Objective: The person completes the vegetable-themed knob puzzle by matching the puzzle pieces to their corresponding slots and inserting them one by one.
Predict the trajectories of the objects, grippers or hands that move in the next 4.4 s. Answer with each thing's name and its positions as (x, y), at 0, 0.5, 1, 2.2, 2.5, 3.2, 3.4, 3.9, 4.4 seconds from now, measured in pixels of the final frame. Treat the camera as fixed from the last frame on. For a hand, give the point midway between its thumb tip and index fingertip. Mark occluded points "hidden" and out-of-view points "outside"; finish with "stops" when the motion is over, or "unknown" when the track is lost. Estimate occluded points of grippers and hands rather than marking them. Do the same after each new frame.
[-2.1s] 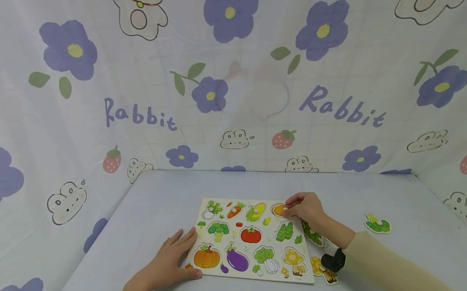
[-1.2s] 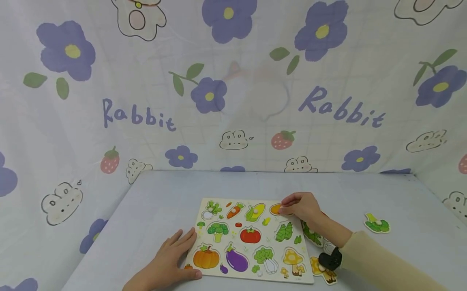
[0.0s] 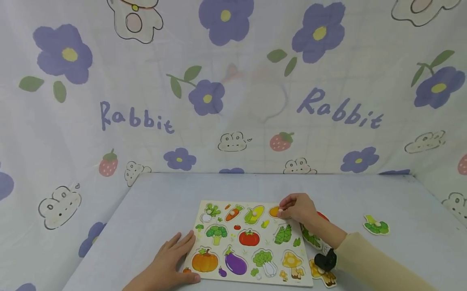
right hand: (279, 204) (279, 204) (281, 203) (366, 202) (367, 210) (365, 216) stops

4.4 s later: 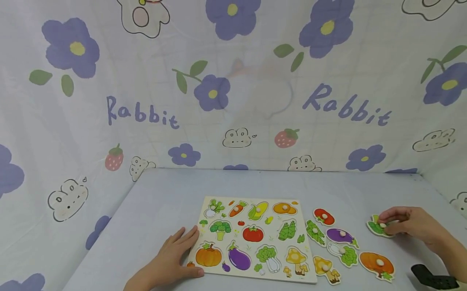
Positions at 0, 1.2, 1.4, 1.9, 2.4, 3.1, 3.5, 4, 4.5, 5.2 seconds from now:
green broccoli puzzle piece: (380, 226) (363, 213) (347, 211) (293, 221) (258, 224) (227, 230) (224, 233) (225, 236) (220, 232) (220, 230)
right hand: (370, 216) (354, 206) (341, 205) (294, 214) (261, 216) (233, 222) (229, 224) (230, 227) (226, 223) (223, 217)

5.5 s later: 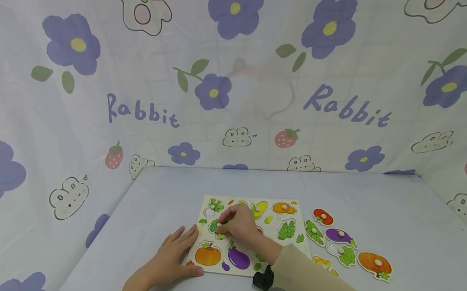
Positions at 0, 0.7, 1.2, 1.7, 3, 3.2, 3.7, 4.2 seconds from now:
right hand: (223, 217) (224, 219) (224, 219) (224, 219) (224, 219) (225, 219) (265, 216) (305, 206)

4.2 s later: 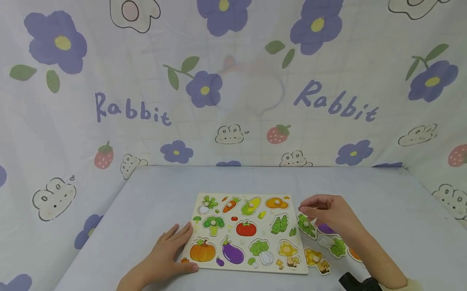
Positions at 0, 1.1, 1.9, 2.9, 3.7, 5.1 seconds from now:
red tomato puzzle piece: hidden (315, 210) (315, 210) (319, 208) (317, 204) (260, 224)
right hand: (297, 201) (310, 205) (310, 205) (312, 202) (312, 197) (260, 213)

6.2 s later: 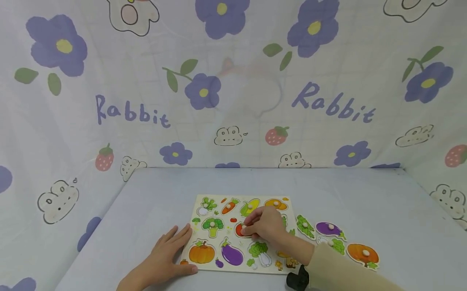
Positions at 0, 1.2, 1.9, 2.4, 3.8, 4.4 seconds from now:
right hand: (247, 219) (247, 221) (246, 222) (246, 222) (247, 218) (299, 215)

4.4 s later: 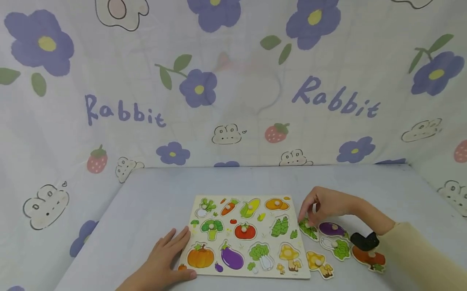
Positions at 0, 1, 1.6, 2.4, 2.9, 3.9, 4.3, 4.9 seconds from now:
green pea pod puzzle piece: (308, 229) (308, 222) (289, 215) (289, 222) (287, 222) (283, 227) (280, 227) (280, 228)
right hand: (301, 216) (304, 214) (290, 209) (286, 212) (284, 212) (283, 216) (281, 216) (278, 217)

